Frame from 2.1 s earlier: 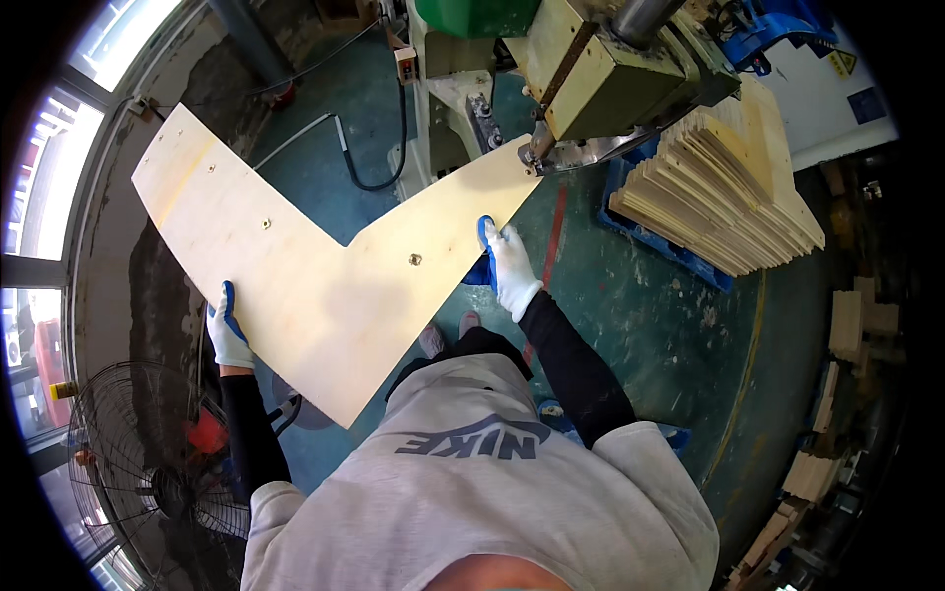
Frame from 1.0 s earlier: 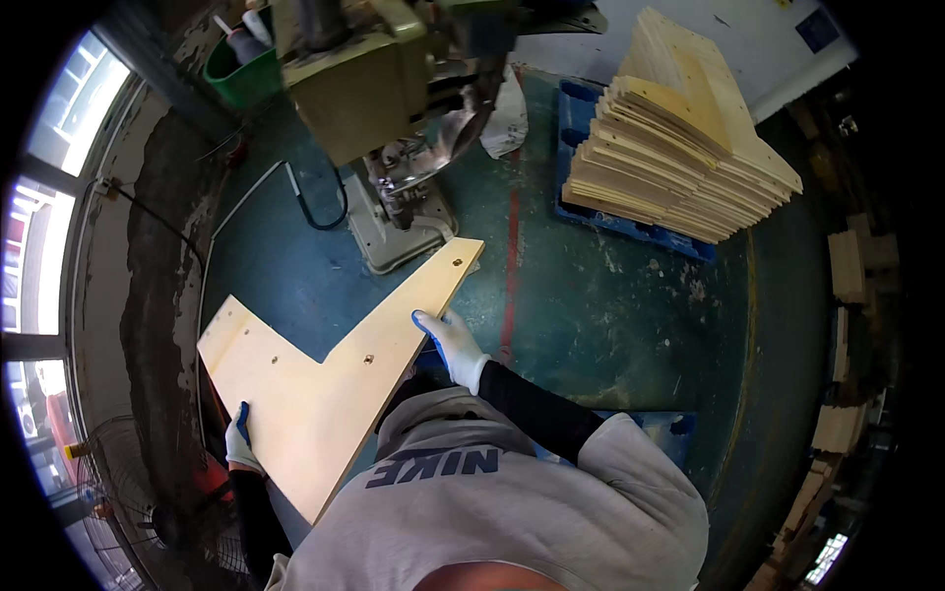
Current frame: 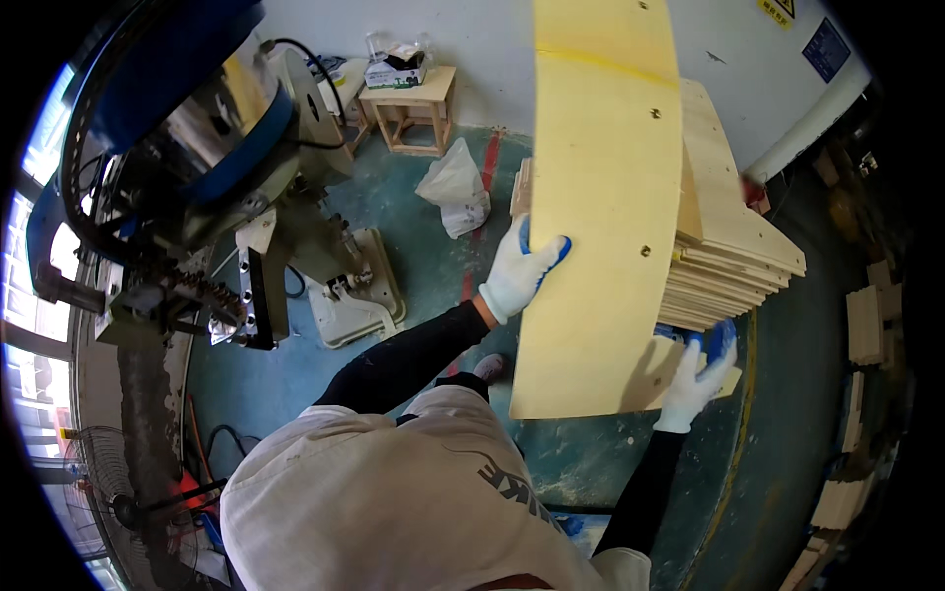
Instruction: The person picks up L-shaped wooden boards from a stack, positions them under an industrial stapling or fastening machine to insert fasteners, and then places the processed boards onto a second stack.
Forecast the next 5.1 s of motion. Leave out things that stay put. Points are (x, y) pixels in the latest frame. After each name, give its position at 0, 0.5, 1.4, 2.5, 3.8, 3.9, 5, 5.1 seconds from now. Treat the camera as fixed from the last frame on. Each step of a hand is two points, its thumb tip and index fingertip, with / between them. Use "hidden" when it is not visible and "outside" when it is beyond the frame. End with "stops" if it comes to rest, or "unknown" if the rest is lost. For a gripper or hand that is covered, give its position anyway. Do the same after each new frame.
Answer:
L-shaped plywood board: (598, 259) (746, 239) (716, 182) hidden hidden hidden (709, 167) (709, 167)
left hand: (562, 242)/(555, 221) (654, 196)/(644, 180) unknown
right hand: (698, 342)/(729, 325) (764, 275)/(777, 271) (722, 203)/(732, 191) (480, 417)/(476, 414) outside outside (379, 466)/(374, 423) (404, 432)/(426, 400)

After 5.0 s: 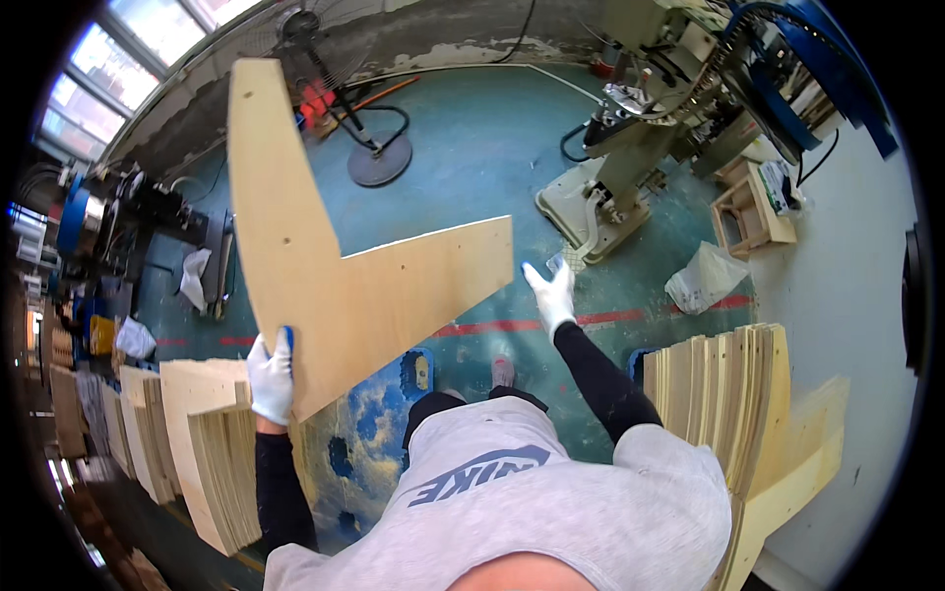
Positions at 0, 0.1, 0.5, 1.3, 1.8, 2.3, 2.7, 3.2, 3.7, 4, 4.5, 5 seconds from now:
L-shaped plywood board: (337, 303) (354, 278) (485, 200) (507, 223) (531, 228) (530, 222) (574, 156) (587, 143) (593, 140) (592, 141) (551, 109) (541, 38)
left hand: (283, 330)/(286, 322) (271, 298)/(285, 295) (403, 191)/(411, 191) (457, 173)/(471, 153) (479, 177)/(493, 159) (481, 174)/(494, 156) (542, 121)/(551, 111) (559, 113)/(567, 106) (560, 111)/(567, 104) (556, 112)/(565, 103) (497, 105)/(506, 93) (505, 48)/(514, 40)
right hand: (526, 269)/(557, 255) (556, 287)/(577, 301) (646, 360)/(640, 344) (595, 473)/(604, 450) (609, 470)/(609, 446) (609, 464)/(614, 444) (671, 394)/(672, 377) (688, 369)/(686, 356) (680, 367)/(678, 354) (682, 363)/(680, 350) (675, 339)/(671, 325) (643, 244)/(644, 239)

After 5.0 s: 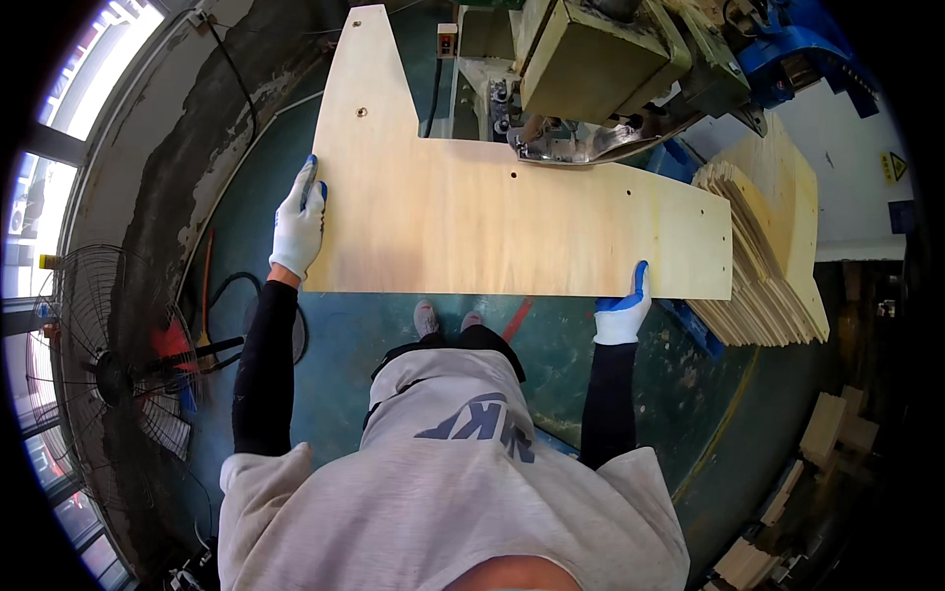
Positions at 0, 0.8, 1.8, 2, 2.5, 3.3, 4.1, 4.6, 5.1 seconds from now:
L-shaped plywood board: (458, 207) (459, 189) (355, 218) (353, 213) (358, 188) (363, 186) (289, 214) (296, 210) (300, 209)
left hand: (319, 182)/(310, 156) (349, 180)/(338, 146) (239, 212)/(234, 183) (238, 200)/(235, 173) (246, 180)/(238, 151) (251, 170)/(245, 139) (170, 211)/(170, 204) (181, 215)/(180, 208) (187, 213)/(189, 206)
right hand: (648, 263)/(634, 246) (647, 259)/(635, 243) (592, 288)/(576, 265) (590, 286)/(574, 263) (592, 252)/(577, 234) (592, 255)/(578, 237) (569, 258)/(558, 239) (569, 236)/(568, 226) (557, 256)/(560, 246)

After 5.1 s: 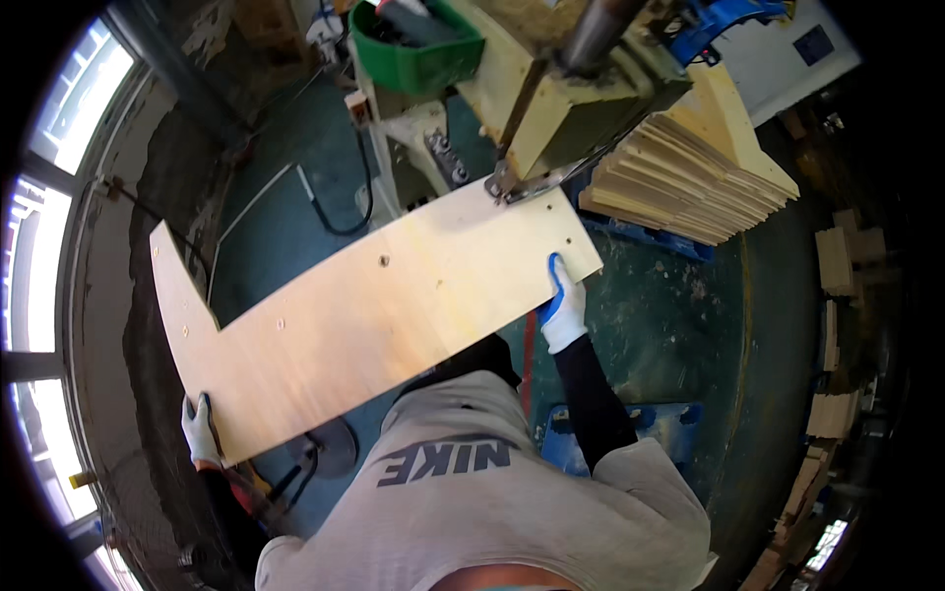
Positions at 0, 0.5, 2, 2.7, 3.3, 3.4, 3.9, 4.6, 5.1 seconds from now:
L-shaped plywood board: (313, 343) (305, 339) (290, 326) (271, 323) (279, 323) (279, 320) (281, 322) (310, 346) (276, 402)
left hand: (202, 396)/(198, 387) (193, 395)/(192, 391) (198, 407)/(199, 404) (188, 407)/(190, 402) (187, 402)/(193, 404) (187, 402)/(191, 402) (190, 406)/(193, 404) (192, 404)/(193, 400) (161, 462)/(156, 456)
right hand: (556, 261)/(551, 249) (544, 247)/(538, 239) outside outside outside outside outside (602, 207)/(587, 203) (547, 285)/(532, 273)

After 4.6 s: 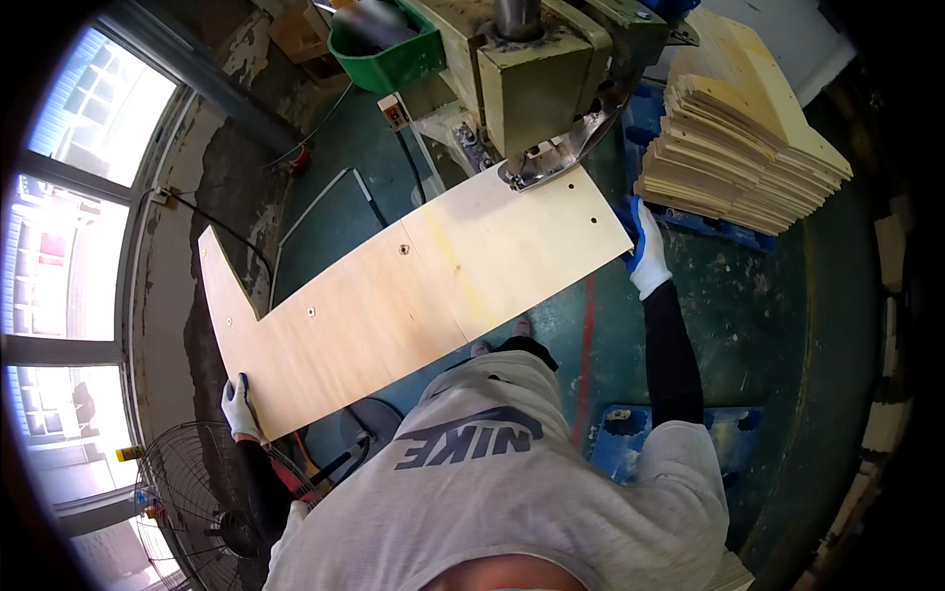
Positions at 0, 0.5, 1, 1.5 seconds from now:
L-shaped plywood board: (347, 325) (311, 375) (321, 346) (323, 347)
left hand: (239, 374)/(241, 371) (202, 424)/(198, 419) (224, 405)/(225, 403) (228, 404)/(227, 400)
right hand: (644, 198)/(631, 194) (583, 277)/(570, 265) (573, 219)/(568, 212) (563, 244)/(562, 238)

